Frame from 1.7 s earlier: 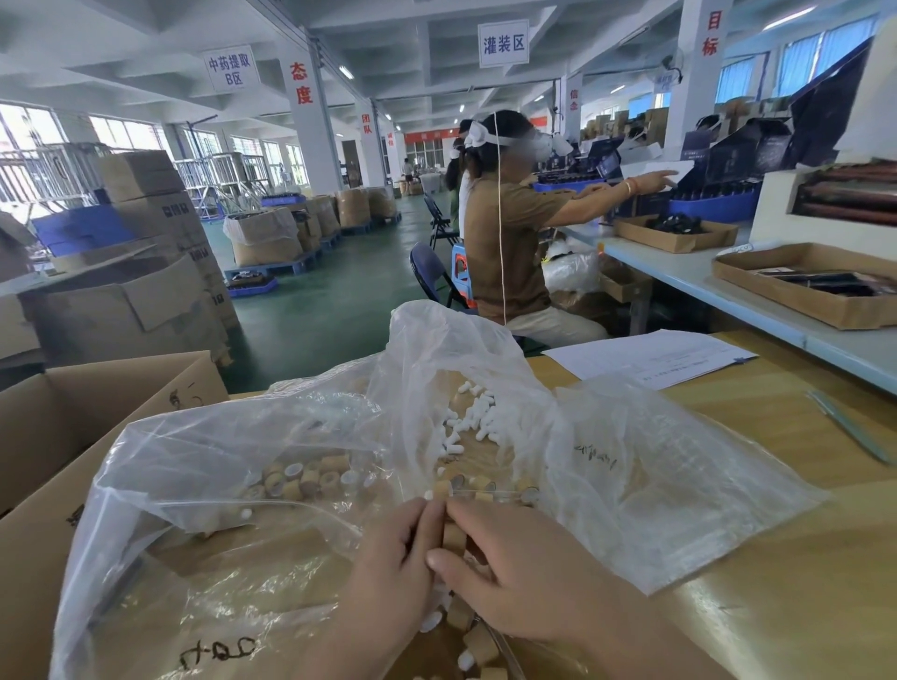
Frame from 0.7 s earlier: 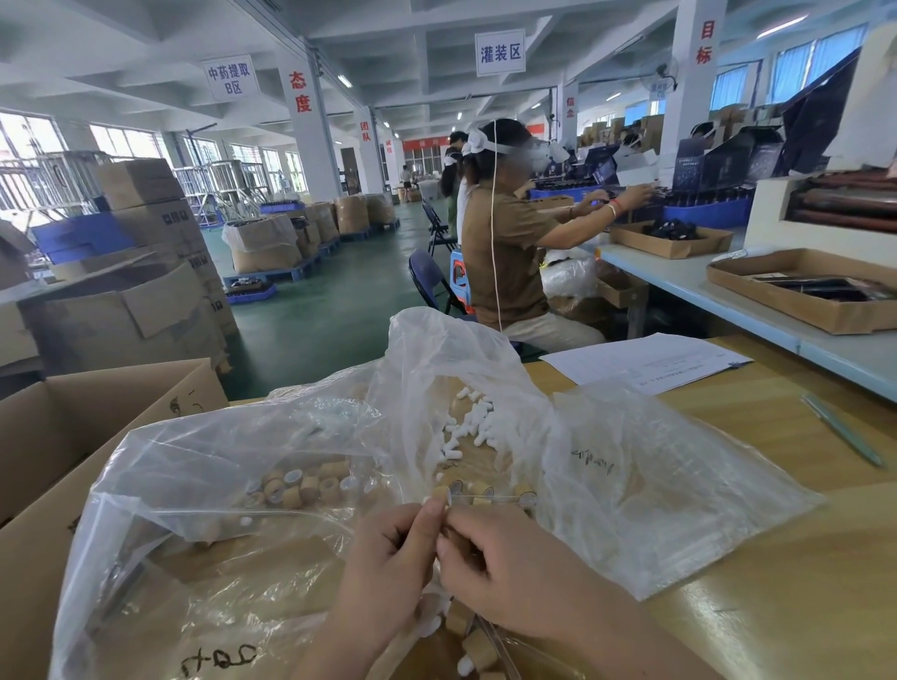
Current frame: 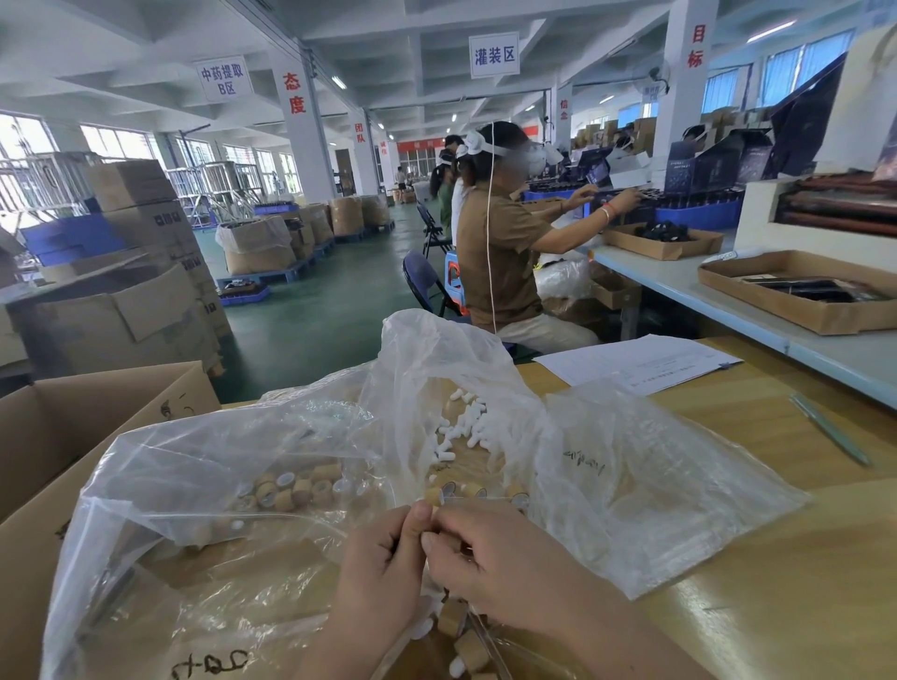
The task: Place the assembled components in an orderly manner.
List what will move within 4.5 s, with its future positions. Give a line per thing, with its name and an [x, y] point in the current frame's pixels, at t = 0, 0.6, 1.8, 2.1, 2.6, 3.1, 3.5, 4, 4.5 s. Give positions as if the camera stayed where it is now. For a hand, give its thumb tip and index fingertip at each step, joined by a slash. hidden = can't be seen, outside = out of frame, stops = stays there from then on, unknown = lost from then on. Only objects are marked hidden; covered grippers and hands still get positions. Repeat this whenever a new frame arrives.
left hand: [423, 504]/[438, 558] [386, 489]/[385, 544] [303, 534]/[280, 505] [311, 528]/[290, 489] [320, 522]/[304, 483] [324, 521]/[304, 493] [323, 521]/[301, 487] [320, 520]/[301, 505] [302, 523]/[295, 516]
right hand: [425, 538]/[461, 556] [441, 524]/[454, 526] [519, 444]/[510, 456] [630, 445]/[627, 425] [590, 478]/[589, 468] [564, 482]/[568, 482] [594, 472]/[592, 461] [602, 481]/[598, 487] [583, 399]/[587, 389]

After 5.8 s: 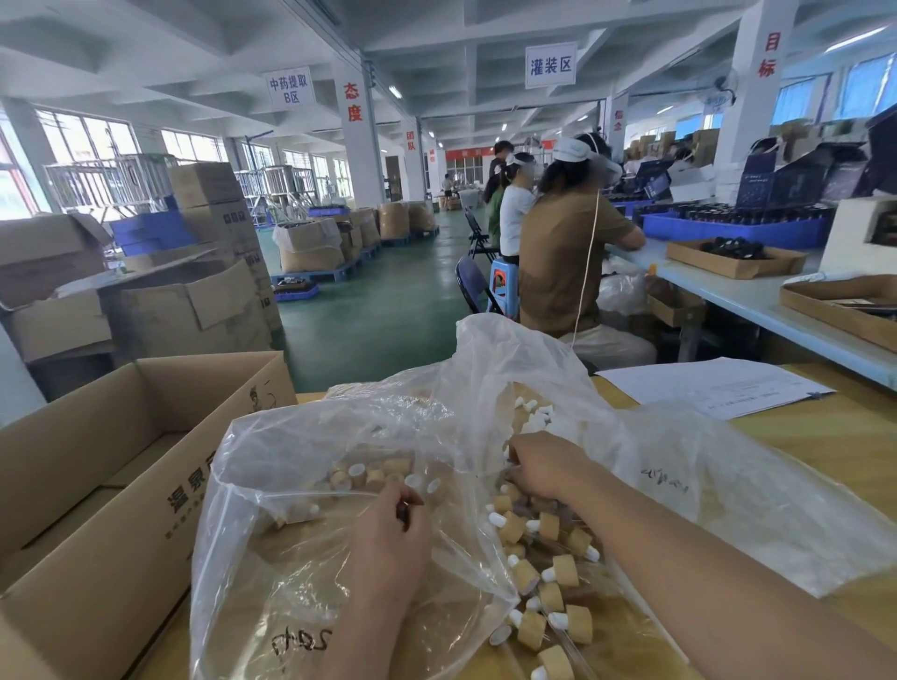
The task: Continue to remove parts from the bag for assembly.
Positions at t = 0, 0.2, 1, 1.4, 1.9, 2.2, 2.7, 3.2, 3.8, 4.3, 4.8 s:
clear glass pipette tube: hidden hidden hidden [608, 499] [585, 506] [592, 509] [591, 508] [585, 509] [559, 517] [551, 520] [566, 505]
left hand: [411, 513]/[423, 513] [411, 514]/[425, 512] [531, 530]/[539, 520] [532, 532]/[542, 526] [529, 533]/[535, 522] [520, 530]/[533, 524] [520, 532]/[535, 518] [517, 533]/[532, 516] [520, 532]/[535, 514] [518, 536]/[537, 514] [527, 509]/[529, 496]
right hand: [515, 464]/[513, 456] [518, 454]/[518, 455] [520, 485]/[515, 523] [559, 473]/[534, 471] [597, 437]/[559, 504] [580, 452]/[558, 515] [565, 456]/[557, 516] [562, 458]/[551, 519] [562, 469]/[549, 514] [563, 480]/[549, 511] [576, 444]/[579, 503]

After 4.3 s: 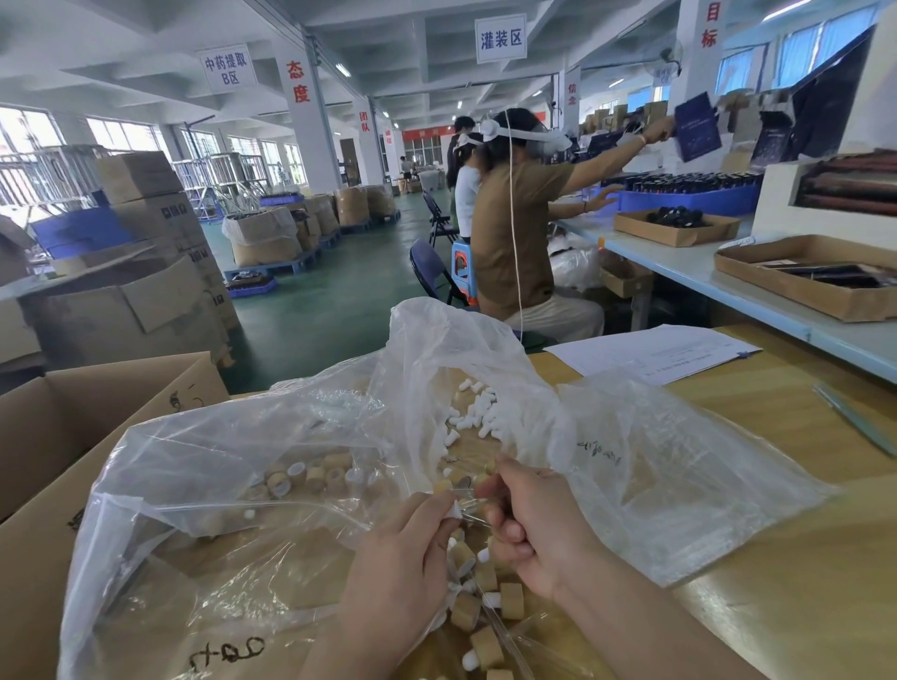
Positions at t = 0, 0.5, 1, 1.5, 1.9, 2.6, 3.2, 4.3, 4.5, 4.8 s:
tan cylindrical dropper collar: hidden hidden [370, 497] [389, 486] [397, 478] [438, 507] [441, 512] [441, 527] [441, 530] [450, 542]
white rubber dropper bulb: [454, 510] [455, 495] [390, 497] [392, 497] hidden hidden hidden hidden [424, 528] [433, 539]
clear glass pipette tube: [482, 502] [490, 486] [422, 512] [408, 509] [419, 510] hidden hidden hidden hidden hidden
left hand: [448, 521]/[464, 498] [451, 495]/[455, 481] [356, 475]/[381, 466] [369, 476]/[400, 471] [385, 472]/[398, 462] [407, 487]/[423, 508] [419, 485]/[428, 542] [421, 490]/[413, 549] [422, 491]/[409, 551] [433, 498]/[426, 568]
right hand: [494, 461]/[479, 494] [500, 425]/[502, 483] [452, 505]/[419, 507] [428, 526]/[401, 518] [429, 514]/[396, 504] [471, 469]/[460, 461] [421, 525]/[436, 526] [417, 524]/[420, 529] [420, 551]/[417, 529] [430, 564]/[466, 556]

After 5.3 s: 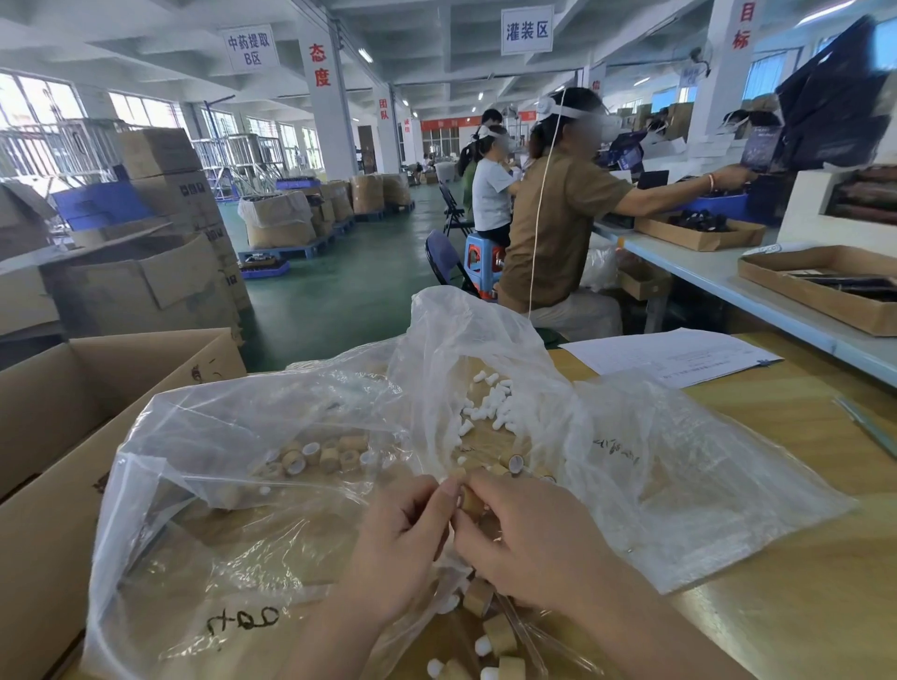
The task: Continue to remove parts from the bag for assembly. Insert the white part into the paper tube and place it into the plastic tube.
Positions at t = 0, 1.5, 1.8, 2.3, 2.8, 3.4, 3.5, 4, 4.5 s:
tan cylindrical dropper collar: [469, 501] [433, 489] [476, 417] hidden hidden hidden hidden hidden hidden
left hand: [453, 478]/[439, 536] [410, 457]/[402, 516] [381, 476]/[375, 519] [325, 504]/[300, 468] [324, 501]/[303, 480] [359, 496]/[361, 452] [361, 501]/[365, 453] [376, 501]/[386, 473] [366, 496]/[373, 492]
right hand: [454, 513]/[475, 512] [447, 504]/[443, 475] [520, 439]/[527, 471] [621, 404]/[610, 415] [613, 453]/[613, 473] [612, 446]/[614, 466] [624, 433]/[622, 454] [633, 396]/[624, 404] [565, 393]/[568, 395]

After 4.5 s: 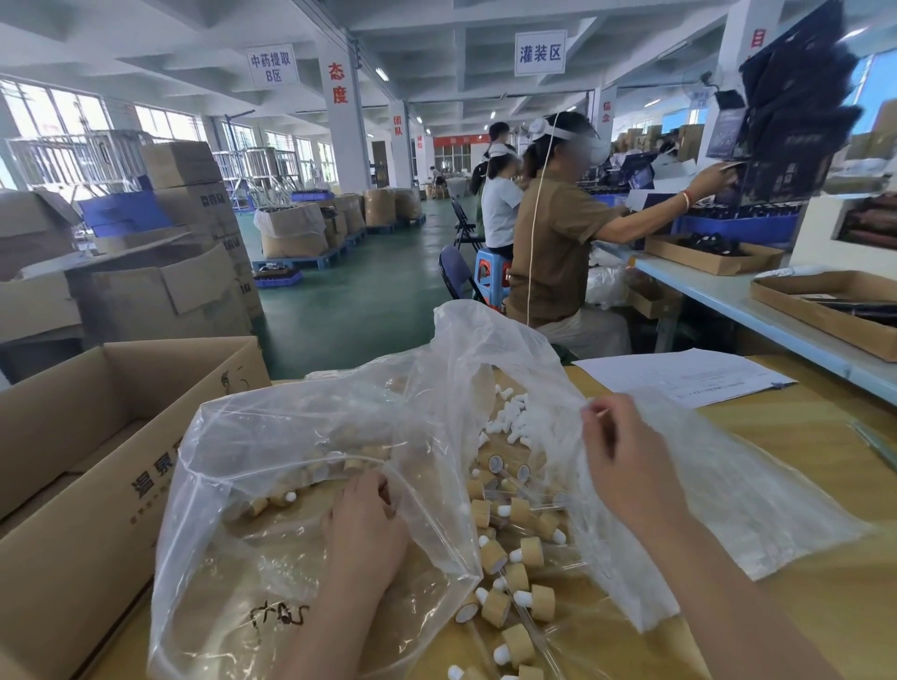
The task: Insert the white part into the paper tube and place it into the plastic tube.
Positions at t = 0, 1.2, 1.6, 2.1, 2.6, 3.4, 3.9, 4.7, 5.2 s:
tan cylindrical dropper collar: hidden [453, 530] [460, 512] [464, 517] [450, 509] [484, 543] hidden hidden hidden
white rubber dropper bulb: hidden [504, 450] [550, 435] [495, 476] [467, 491] [505, 527] [501, 529] [504, 522] [501, 504]
clear glass pipette tube: hidden [580, 514] [571, 536] [558, 565] [547, 545] [530, 514] [523, 520] [523, 515] [532, 490]
left hand: [385, 503]/[392, 499] [485, 500]/[486, 485] [483, 510]/[488, 493] [502, 511]/[497, 462] [470, 489]/[477, 499] [523, 531]/[523, 516] [514, 529]/[514, 512] [511, 521]/[511, 517] [499, 515]/[513, 472]
right hand: [582, 408]/[585, 410] [503, 432]/[524, 449] [547, 428]/[558, 459] [497, 463]/[523, 486] [524, 424]/[498, 457] [591, 439]/[593, 473] [587, 449]/[589, 484] [589, 466]/[589, 493] [605, 410]/[576, 466]

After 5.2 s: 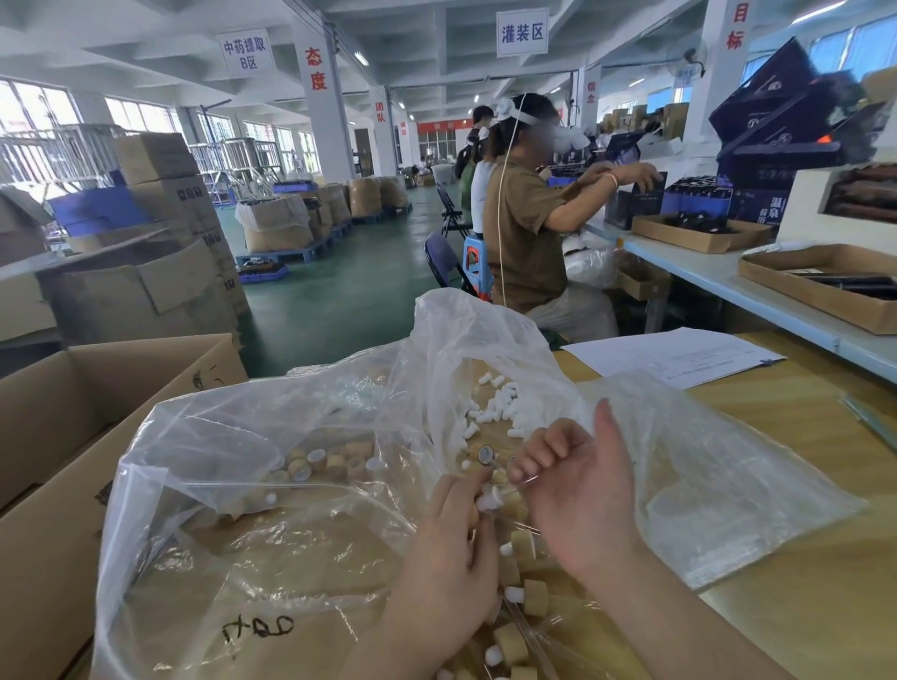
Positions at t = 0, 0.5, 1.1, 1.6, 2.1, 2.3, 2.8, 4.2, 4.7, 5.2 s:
tan cylindrical dropper collar: hidden hidden [426, 484] [453, 505] [447, 504] [445, 503] [441, 502] hidden [480, 502] [461, 489]
white rubber dropper bulb: [489, 499] [445, 496] [464, 455] [463, 502] hidden hidden hidden hidden [465, 503] [445, 497]
clear glass pipette tube: [521, 484] [504, 487] [514, 468] [515, 491] [481, 500] [474, 508] hidden [517, 479] [515, 468] [514, 459]
left hand: [488, 511]/[501, 466] [402, 468]/[446, 467] [448, 484]/[437, 467] [465, 508]/[470, 459] [460, 520]/[466, 476] [462, 523]/[474, 481] [445, 509]/[463, 473] [437, 484]/[451, 529] [456, 481]/[468, 529] [441, 472]/[458, 525]
right hand: [594, 397]/[566, 457] [550, 429]/[486, 481] [548, 430]/[500, 463] [531, 438]/[495, 490] [503, 453]/[475, 489] [490, 463]/[477, 506] [457, 497]/[444, 498] [447, 484]/[470, 508] [467, 471]/[495, 536] [476, 455]/[501, 521]

